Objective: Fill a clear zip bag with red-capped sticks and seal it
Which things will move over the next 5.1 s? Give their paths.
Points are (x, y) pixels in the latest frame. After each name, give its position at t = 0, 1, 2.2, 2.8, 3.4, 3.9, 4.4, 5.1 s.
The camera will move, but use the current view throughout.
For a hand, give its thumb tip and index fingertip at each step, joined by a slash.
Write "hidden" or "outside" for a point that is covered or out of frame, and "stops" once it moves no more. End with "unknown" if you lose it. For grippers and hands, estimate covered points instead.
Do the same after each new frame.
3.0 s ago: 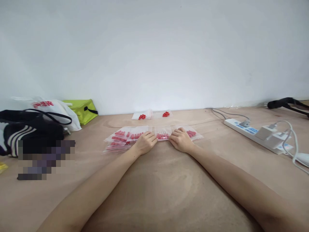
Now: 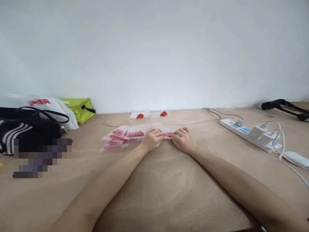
clear zip bag of red-capped sticks: (154, 128) (154, 128) (154, 128) (155, 132) (187, 131) stops
clear zip bag of red-capped sticks: (168, 133) (168, 133) (170, 134) (174, 135) (208, 134) stops
clear zip bag of red-capped sticks: (135, 132) (135, 132) (135, 132) (135, 132) (170, 130) stops
clear zip bag of red-capped sticks: (119, 132) (119, 132) (119, 132) (119, 132) (119, 132) (124, 134) (149, 132) (151, 134)
left hand: (165, 138)/(165, 139) (162, 138)/(161, 140) (162, 141)/(164, 141) (136, 139)/(142, 134) (171, 136)/(175, 132) (127, 140)/(127, 132) (154, 138)/(159, 138) (146, 141)/(148, 141)
right hand: (172, 138)/(170, 137) (179, 137)/(178, 139) (178, 140)/(183, 141) (156, 136)/(154, 135) (190, 135)/(185, 133) (161, 142)/(158, 138) (160, 139)/(158, 136) (162, 137)/(163, 141)

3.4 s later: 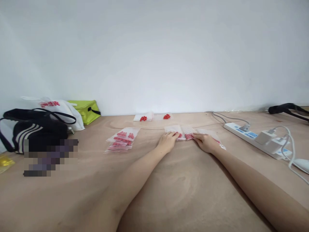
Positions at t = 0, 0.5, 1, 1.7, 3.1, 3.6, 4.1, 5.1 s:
clear zip bag of red-capped sticks: (128, 134) (129, 135) (153, 135) (156, 137) (153, 137) (154, 136) (174, 130) (183, 133)
clear zip bag of red-capped sticks: (122, 139) (122, 139) (122, 139) (122, 139) (122, 139) (122, 139) (125, 138) (151, 136)
left hand: (175, 139)/(179, 134) (131, 142)/(131, 133) (157, 141)/(162, 140) (150, 143)/(151, 143) (152, 143)/(154, 143) (145, 141)/(147, 141) (128, 137)/(128, 133) (152, 142)/(155, 141)
right hand: (194, 139)/(189, 136) (164, 145)/(161, 140) (163, 142)/(162, 138) (165, 140)/(166, 143) (165, 142)/(162, 143) (167, 141)/(164, 143) (182, 127)/(179, 127) (161, 140)/(163, 143)

